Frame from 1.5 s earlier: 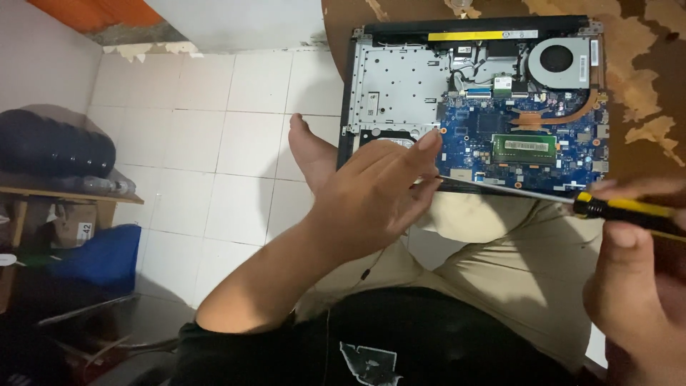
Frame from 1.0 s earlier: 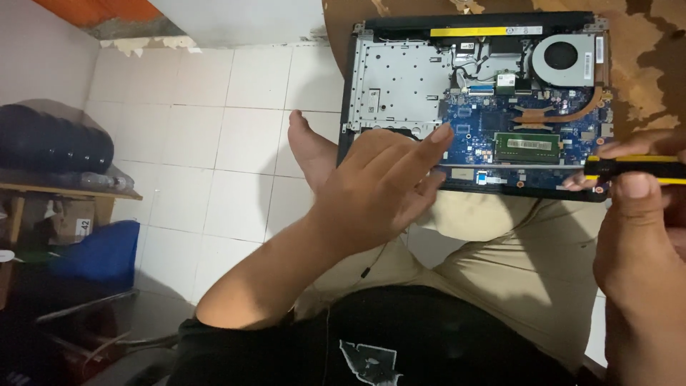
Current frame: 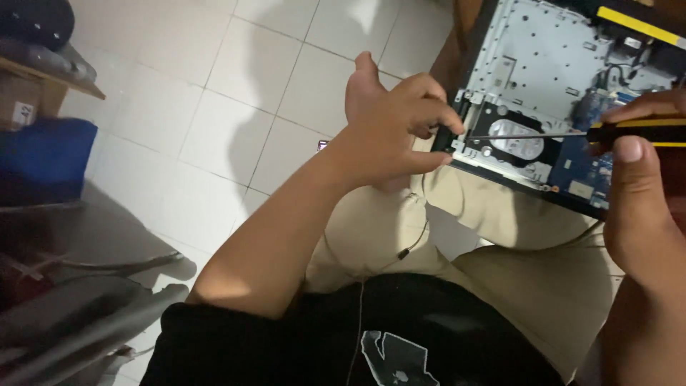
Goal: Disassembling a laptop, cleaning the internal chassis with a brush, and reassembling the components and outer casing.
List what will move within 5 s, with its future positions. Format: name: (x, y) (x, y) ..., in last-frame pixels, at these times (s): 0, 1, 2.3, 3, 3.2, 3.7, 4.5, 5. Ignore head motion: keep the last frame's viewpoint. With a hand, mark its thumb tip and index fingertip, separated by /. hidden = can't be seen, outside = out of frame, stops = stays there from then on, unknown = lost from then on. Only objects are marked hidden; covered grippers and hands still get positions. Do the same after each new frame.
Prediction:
yellow and black screwdriver: (596, 135) (569, 131) (526, 99) (522, 92) (525, 97) (539, 95) (563, 92) (568, 94)
left hand: (439, 166)/(453, 140) (457, 158)/(446, 145) (472, 133)/(485, 126) (483, 140)/(484, 118) (477, 124)/(476, 118) (466, 110)/(477, 107) (437, 141)/(428, 123) (444, 144)/(448, 115)
right hand: (626, 134)/(617, 116) (592, 133)/(625, 98) (560, 102)/(538, 88) (528, 78)/(547, 62) (533, 84)/(552, 65) (550, 74)/(570, 59) (583, 83)/(570, 83) (587, 80)/(575, 82)

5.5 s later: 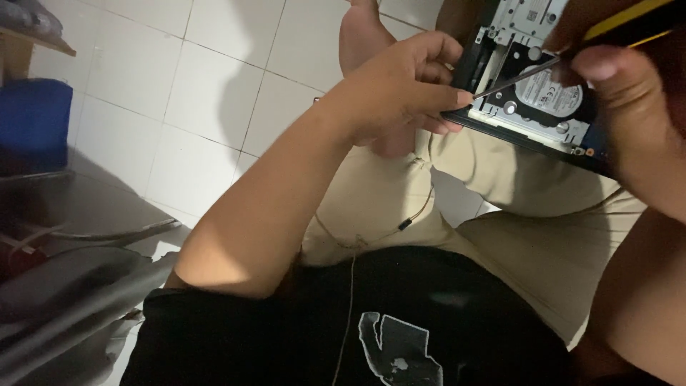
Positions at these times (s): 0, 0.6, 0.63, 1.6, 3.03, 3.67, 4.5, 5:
yellow and black screwdriver: (573, 51) (578, 30) (578, 34) (569, 53) (561, 51) (567, 59) outside outside
left hand: (462, 101)/(467, 67) (461, 101)/(466, 58) (460, 100)/(466, 58) (460, 100)/(466, 61) (505, 94)/(535, 72) (508, 82)/(525, 76) (488, 112)/(480, 106) (456, 48)/(445, 61)
right hand: (585, 71)/(567, 82) (606, 27)/(575, 11) (615, 27)/(586, 3) (611, 57)/(590, 23) (592, 38)/(605, 3) (611, 37)/(636, 8) unknown

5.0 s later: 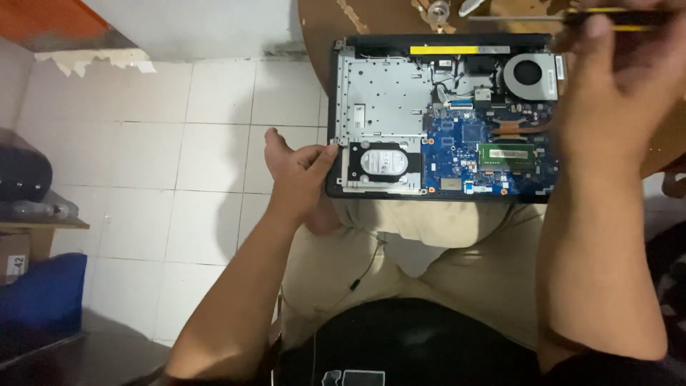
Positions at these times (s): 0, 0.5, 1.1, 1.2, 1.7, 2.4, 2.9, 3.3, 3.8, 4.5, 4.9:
yellow and black screwdriver: (570, 18) outside outside outside (545, 22) (546, 94) (541, 92) (540, 91) (579, 67) (606, 65) (594, 82)
left hand: (331, 149)/(334, 157) (339, 147)/(346, 165) (334, 152)/(336, 181) (333, 153)/(341, 175) (316, 141)/(308, 113) (427, 131)/(417, 88) (427, 120)/(426, 99) (420, 116)/(423, 104) outside outside (408, 56)/(413, 37)
right hand: (598, 20)/outside outside outside outside (589, 10)/outside (591, 80)/(587, 82) (583, 83)/(584, 80) (581, 80)/(580, 78) (634, 57)/(630, 56) (656, 58)/(660, 54) (653, 76)/(658, 63)

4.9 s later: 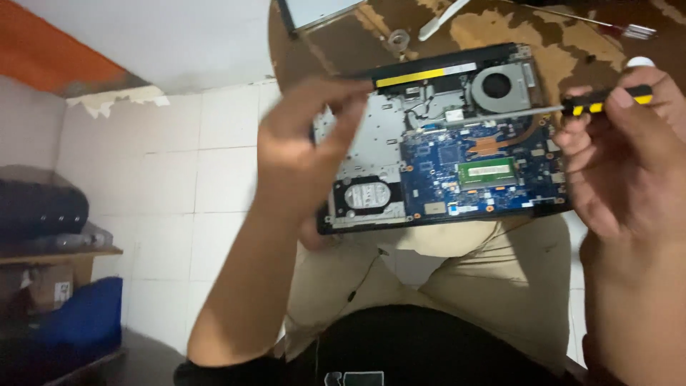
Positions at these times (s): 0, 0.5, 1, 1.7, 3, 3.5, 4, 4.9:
yellow and black screwdriver: (566, 107) (540, 147) (542, 157) (571, 160) (578, 159) (565, 134) (380, 148) (364, 143)
left hand: (364, 112)/(369, 91) (387, 226)/(383, 197) (378, 237)/(377, 224) (376, 223)/(376, 222) (374, 214)/(374, 213) (292, 175)/(290, 145) (321, 192)/(310, 165) (321, 190)/(333, 185)
right hand: (623, 100)/(629, 85) (589, 139)/(594, 112) (590, 148)/(594, 120) (629, 161)/(588, 138) (638, 167)/(603, 143) (617, 146)/(589, 116) (403, 133)/(394, 106) (366, 130)/(370, 125)

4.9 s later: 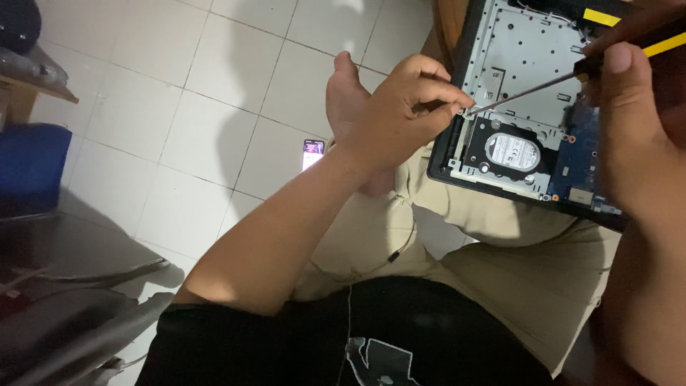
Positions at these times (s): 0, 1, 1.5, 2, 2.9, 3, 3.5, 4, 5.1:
yellow and black screwdriver: (581, 71) (573, 70) (560, 73) (540, 72) (527, 61) (530, 62) (535, 62) (529, 59) (535, 75)
left hand: (449, 111)/(465, 111) (450, 112)/(467, 110) (449, 112)/(465, 110) (448, 111)/(464, 111) (468, 107)/(486, 97) (457, 108)/(491, 93) (470, 102)/(493, 88) (491, 96)/(501, 91) (490, 113)/(502, 90)
right hand: (615, 51)/(603, 47) (607, 43)/(597, 37) (582, 49)/(589, 40) (550, 51)/outside (563, 42)/outside (601, 50)/outside (600, 45)/outside (571, 38)/(584, 20) (549, 49)/(583, 16)

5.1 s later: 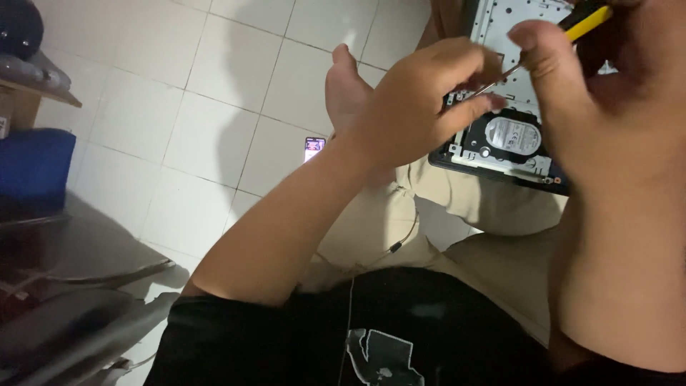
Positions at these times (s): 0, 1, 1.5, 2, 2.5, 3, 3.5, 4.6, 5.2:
yellow and black screwdriver: (531, 57) outside outside outside outside outside outside outside outside
white toothbrush: hidden hidden hidden hidden hidden hidden outside outside (455, 54)
left hand: (487, 97)/(498, 73) (476, 101)/(476, 102) (499, 170)/(524, 95) (498, 165)/(526, 96) (508, 166)/(537, 97) (553, 88)/(538, 63) outside outside (458, 47)/(472, 44)

